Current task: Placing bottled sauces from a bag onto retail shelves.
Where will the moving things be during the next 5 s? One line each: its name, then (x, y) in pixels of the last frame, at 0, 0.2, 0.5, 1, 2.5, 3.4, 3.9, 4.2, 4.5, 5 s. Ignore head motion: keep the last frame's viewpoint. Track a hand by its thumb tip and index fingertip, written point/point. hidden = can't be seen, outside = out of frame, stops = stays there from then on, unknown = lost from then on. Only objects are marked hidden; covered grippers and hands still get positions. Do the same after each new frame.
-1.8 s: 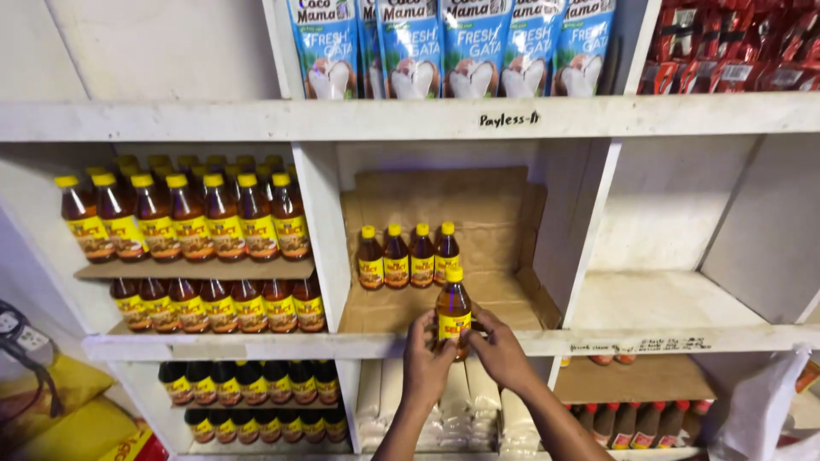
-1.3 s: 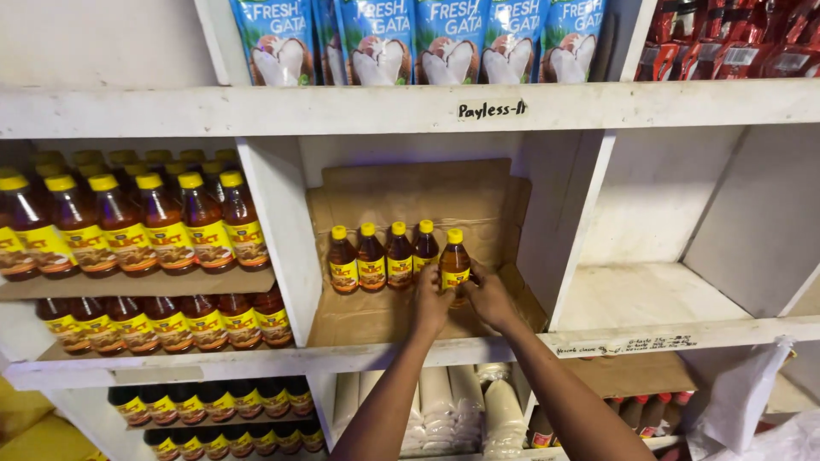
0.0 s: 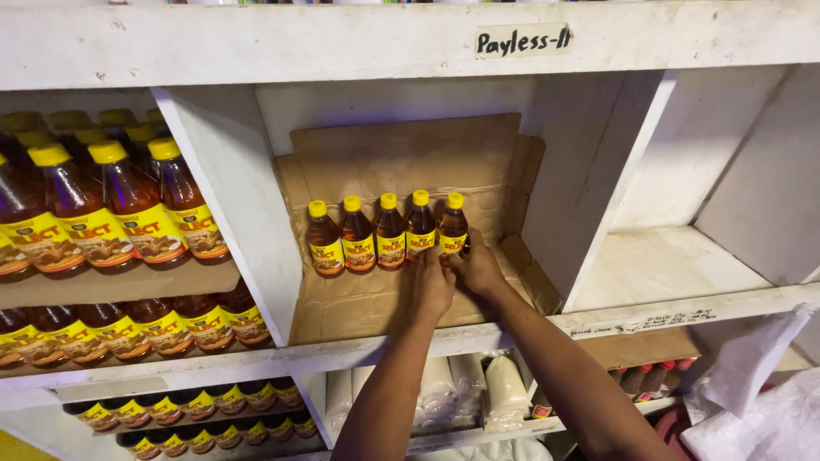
left hand: (450, 271)/(442, 249) (451, 275)/(443, 252) (456, 283)/(448, 254) (456, 287)/(444, 256) (407, 410)/(412, 388) outside outside outside outside outside
right hand: (450, 259)/(462, 232) (449, 258)/(462, 232) (450, 257)/(463, 231) (445, 254)/(460, 229) (444, 377)/(440, 345) outside outside outside outside outside

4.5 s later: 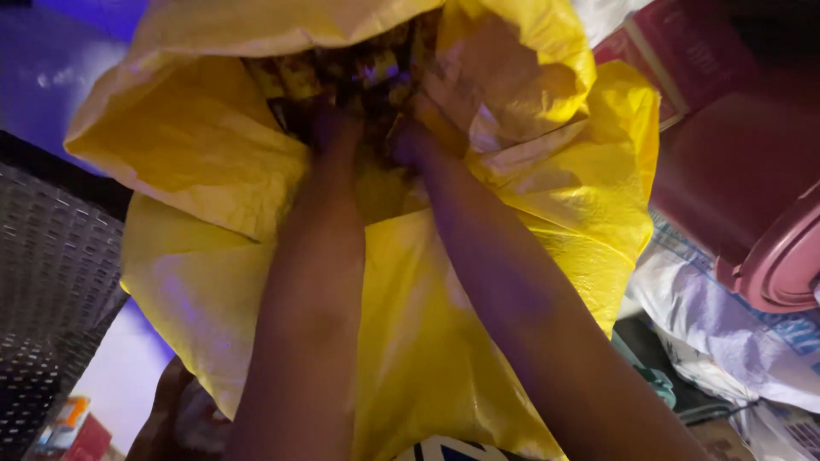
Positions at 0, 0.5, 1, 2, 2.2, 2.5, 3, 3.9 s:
yellow-capped amber sauce bottle: hidden hidden hidden (380, 121) (377, 138) (394, 164) (391, 189) (381, 191)
left hand: (346, 90)/(331, 93) (367, 161)/(374, 147) (375, 130)/(365, 136) (391, 137)/(376, 150) (394, 155)/(377, 157) (382, 158)/(375, 185) (358, 182)/(375, 183) (347, 181)/(365, 186)
right hand: (391, 149)/(395, 143) (394, 153)/(396, 150) (399, 133)/(399, 137) (389, 128)/(382, 133) (386, 149)/(384, 140) (409, 186)/(409, 152) (413, 220)/(407, 185) (400, 214)/(393, 180)

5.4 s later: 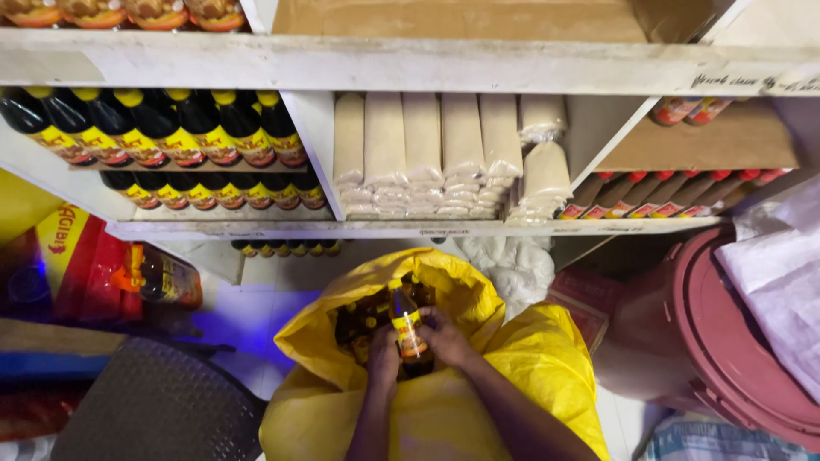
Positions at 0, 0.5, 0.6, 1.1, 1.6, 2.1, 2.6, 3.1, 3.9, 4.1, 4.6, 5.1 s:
yellow-capped amber sauce bottle: (407, 325) (410, 317) (410, 316) (447, 285) (507, 159) outside outside outside outside outside outside outside
left hand: (392, 334)/(400, 326) (401, 326)/(394, 315) (400, 330)/(398, 315) (432, 298)/(428, 275) (471, 188)/(471, 149) (561, 28)/outside outside outside outside outside (587, 8)/outside (591, 7)/outside
right hand: (419, 332)/(413, 317) (416, 326)/(416, 304) (426, 328)/(419, 303) (462, 305)/(457, 264) (518, 199)/(518, 139) (594, 37)/outside outside outside outside outside (561, 0)/outside (564, 1)/outside

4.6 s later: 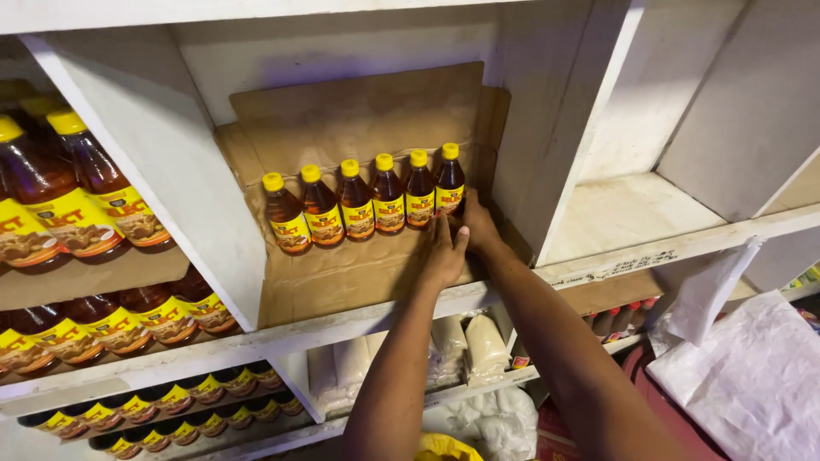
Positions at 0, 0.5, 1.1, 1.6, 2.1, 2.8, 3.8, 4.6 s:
left hand: (462, 225)/(442, 214) (464, 227)/(441, 217) (459, 220)/(437, 212) (467, 299)/(478, 286) (388, 414)/(393, 398) outside/(350, 453) outside outside
right hand: (447, 215)/(461, 190) (448, 218)/(460, 197) (463, 240)/(466, 227) (457, 256)/(461, 249) (456, 302)/(445, 287) (378, 437)/(374, 423) outside outside

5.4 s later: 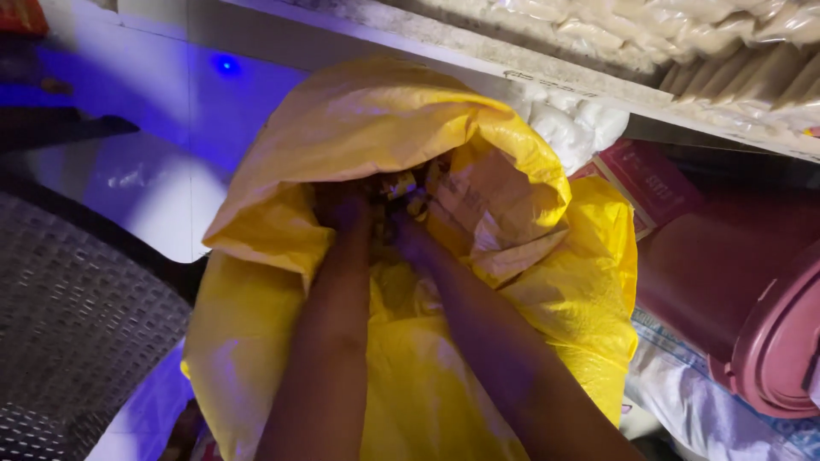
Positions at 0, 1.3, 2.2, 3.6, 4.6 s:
yellow-capped amber sauce bottle: hidden (410, 228) (440, 267) (444, 261) hidden
left hand: (328, 169)/(326, 177) (398, 213)/(389, 234) (418, 256)/(414, 242) (437, 262)/(420, 230) outside
right hand: (372, 241)/(375, 212) (419, 233)/(410, 242) (461, 281)/(468, 240) (464, 291)/(463, 265) unknown

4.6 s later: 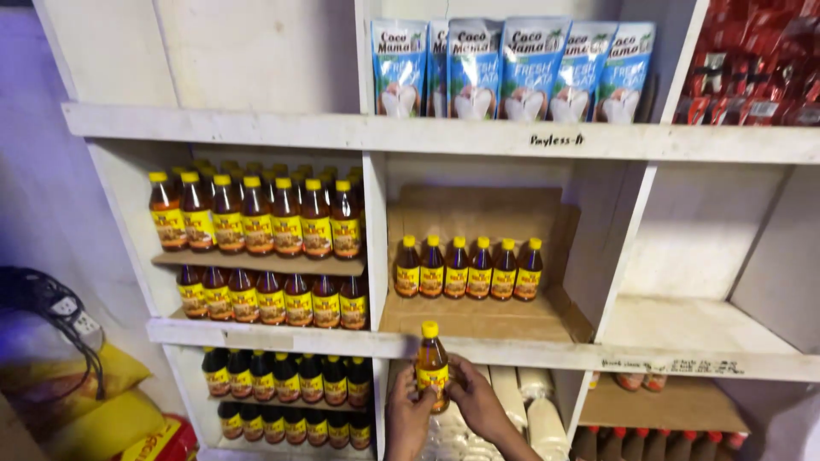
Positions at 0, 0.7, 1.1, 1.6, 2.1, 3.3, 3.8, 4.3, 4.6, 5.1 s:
yellow-capped amber sauce bottle: (432, 370) (423, 284) (424, 291) (415, 280) (411, 284) stops
left hand: (433, 393)/(420, 367) (427, 301)/(412, 285) (428, 309)/(411, 294) (412, 303)/(405, 295) (411, 312)/(403, 299) stops
right hand: (446, 389)/(436, 357) (430, 303)/(431, 274) (422, 308)/(430, 289) (412, 303)/(422, 284) (409, 306)/(414, 296) (408, 315)/(418, 300) stops

